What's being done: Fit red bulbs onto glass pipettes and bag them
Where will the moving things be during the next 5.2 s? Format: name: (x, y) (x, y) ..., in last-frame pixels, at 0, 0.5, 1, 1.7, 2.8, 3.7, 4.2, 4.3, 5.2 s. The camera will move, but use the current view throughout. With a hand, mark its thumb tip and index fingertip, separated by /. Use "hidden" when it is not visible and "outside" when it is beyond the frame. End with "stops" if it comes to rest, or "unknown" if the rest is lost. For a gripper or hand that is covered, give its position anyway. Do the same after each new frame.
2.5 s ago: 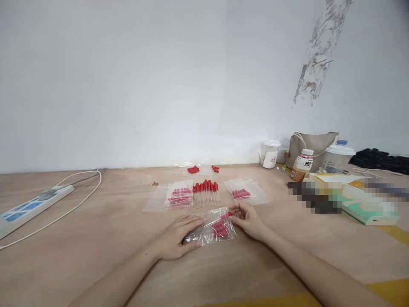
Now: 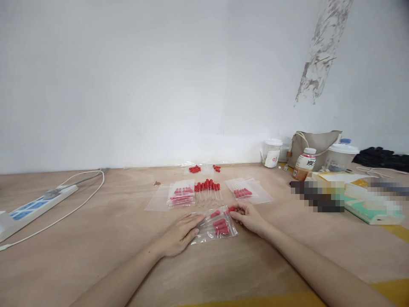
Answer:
clear zip bag: (214, 225) (215, 225) (217, 224) (244, 191) (242, 188) stops
clear zip bag: (158, 198) (158, 198) (158, 198) (159, 197) (209, 232) (211, 228) stops
glass pipette with red bulb: (223, 214) (216, 220) hidden hidden hidden hidden hidden hidden hidden
glass pipette with red bulb: hidden hidden hidden hidden hidden (238, 208) (236, 209) (232, 213) (221, 225)
left hand: (199, 230)/(207, 216) (199, 231)/(208, 217) (200, 232)/(208, 217) (164, 203)/(158, 200) (192, 236)/(203, 222) unknown
right hand: (230, 212)/(230, 210) (226, 215)/(224, 217) (224, 212)/(224, 217) (247, 189)/(252, 193) unknown

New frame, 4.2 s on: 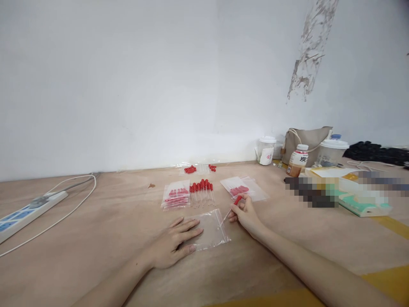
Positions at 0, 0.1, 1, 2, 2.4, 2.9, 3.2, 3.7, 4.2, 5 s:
clear zip bag: (207, 228) (207, 228) (205, 227) (205, 226) (204, 227) (210, 220) stops
glass pipette with red bulb: (231, 209) (227, 212) (217, 226) (211, 227) (203, 231) (215, 226) (212, 225) (211, 230) stops
right hand: (229, 204)/(238, 197) (229, 206)/(237, 202) (224, 226)/(227, 222) (220, 230)/(220, 226) (215, 227)/(217, 227) (225, 215)/(231, 218) (225, 215)/(231, 218) (223, 200)/(222, 200) unknown

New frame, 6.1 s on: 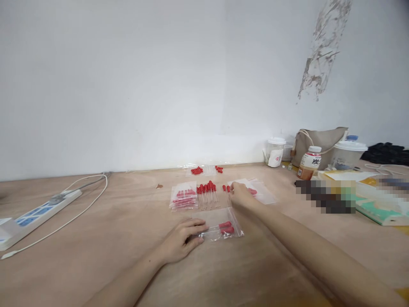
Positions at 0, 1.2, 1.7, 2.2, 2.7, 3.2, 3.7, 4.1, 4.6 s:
glass pipette with red bulb: (229, 194) (238, 214) (222, 221) (218, 220) (215, 219) (215, 219) hidden hidden hidden
glass pipette with red bulb: (224, 194) (224, 194) (224, 194) (224, 194) (236, 189) (237, 208) (221, 220) hidden hidden
right hand: (232, 194)/(231, 192) (243, 206)/(247, 206) (230, 218)/(232, 220) (231, 196)/(231, 193) (235, 189)/(238, 175) (241, 203)/(244, 200) (231, 220)/(229, 220) (229, 201)/(228, 201) (216, 193)/(218, 188)

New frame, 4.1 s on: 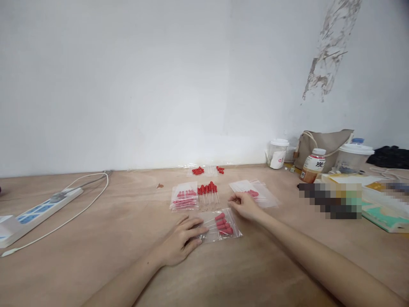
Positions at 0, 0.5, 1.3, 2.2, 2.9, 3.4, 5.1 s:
clear zip bag: (218, 224) (216, 225) (216, 225) (216, 226) (216, 227) (217, 228) (154, 207)
glass pipette with red bulb: hidden hidden (242, 203) (227, 219) (219, 225) hidden hidden
left hand: (200, 240)/(210, 230) (199, 241)/(208, 230) (199, 240)/(208, 229) (199, 239)/(208, 226) (200, 241)/(209, 225) (199, 243)/(208, 226) (152, 216)/(159, 205)
right hand: (230, 203)/(229, 203) (217, 194)/(219, 189) (242, 199)/(247, 189) (240, 216)/(231, 215) (234, 223)/(230, 221) (234, 213)/(234, 219) (265, 194)/(267, 192)

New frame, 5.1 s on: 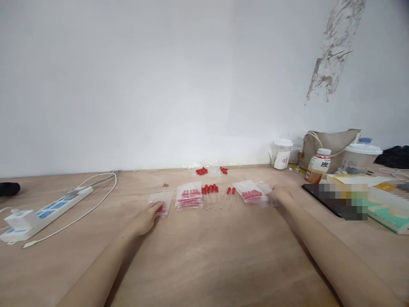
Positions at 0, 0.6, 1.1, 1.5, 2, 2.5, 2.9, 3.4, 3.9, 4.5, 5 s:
clear zip bag: (268, 194) (225, 182) (213, 237) (209, 229) (211, 229) (214, 230) (213, 229) (215, 231) (219, 229) (222, 229) (222, 230)
glass pipette with red bulb: (231, 197) hidden hidden hidden (240, 208) (237, 210) (227, 221) (216, 231) (218, 233) (221, 237) (221, 237)
left hand: (157, 213)/(164, 203) (183, 213)/(183, 192) (197, 247)/(214, 236) (208, 238)/(206, 231) unknown
right hand: (268, 194)/(271, 192) (236, 192)/(231, 194) (229, 203)/(221, 203) (233, 194)/(231, 188) (239, 201)/(246, 189) (237, 203)/(243, 194) (234, 217)/(235, 214) (227, 231)/(225, 227) (233, 232)/(232, 231) (238, 207)/(234, 209) (227, 198)/(227, 199)

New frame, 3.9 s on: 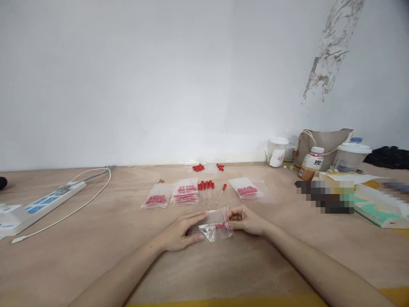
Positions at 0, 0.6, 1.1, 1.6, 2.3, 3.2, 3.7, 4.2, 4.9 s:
glass pipette with red bulb: (222, 194) (222, 194) (220, 195) (223, 190) (241, 218) (228, 223) (216, 225) hidden hidden
left hand: (204, 238)/(209, 215) (199, 239)/(208, 227) (199, 240)/(208, 228) (199, 240)/(208, 225) (200, 239)/(207, 218) (200, 239)/(206, 218) (200, 238)/(208, 219) stops
right hand: (227, 227)/(226, 226) (233, 203)/(229, 205) (223, 195)/(222, 195) (229, 192)/(224, 190) (247, 216)/(244, 219) (240, 224)/(240, 224) (233, 218)/(232, 214) (213, 190)/(214, 187) (240, 201)/(250, 189)

